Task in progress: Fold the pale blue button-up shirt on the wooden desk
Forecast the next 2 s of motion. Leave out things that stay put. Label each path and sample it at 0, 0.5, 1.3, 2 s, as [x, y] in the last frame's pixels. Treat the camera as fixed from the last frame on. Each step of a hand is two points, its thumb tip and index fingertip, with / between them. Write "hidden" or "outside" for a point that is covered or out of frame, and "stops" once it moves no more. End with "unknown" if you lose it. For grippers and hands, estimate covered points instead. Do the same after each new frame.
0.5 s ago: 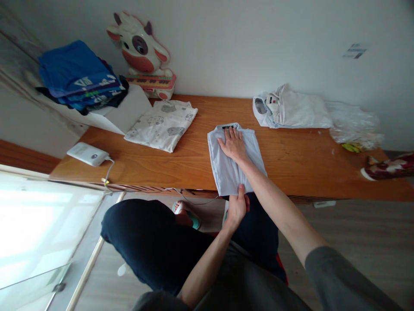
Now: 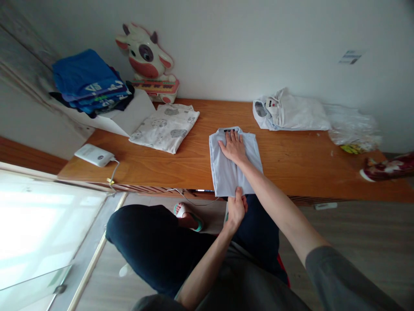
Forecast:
right hand: [220, 141]/[228, 132] [220, 141]/[228, 133] [219, 141]/[227, 133] [230, 134]/[231, 130]

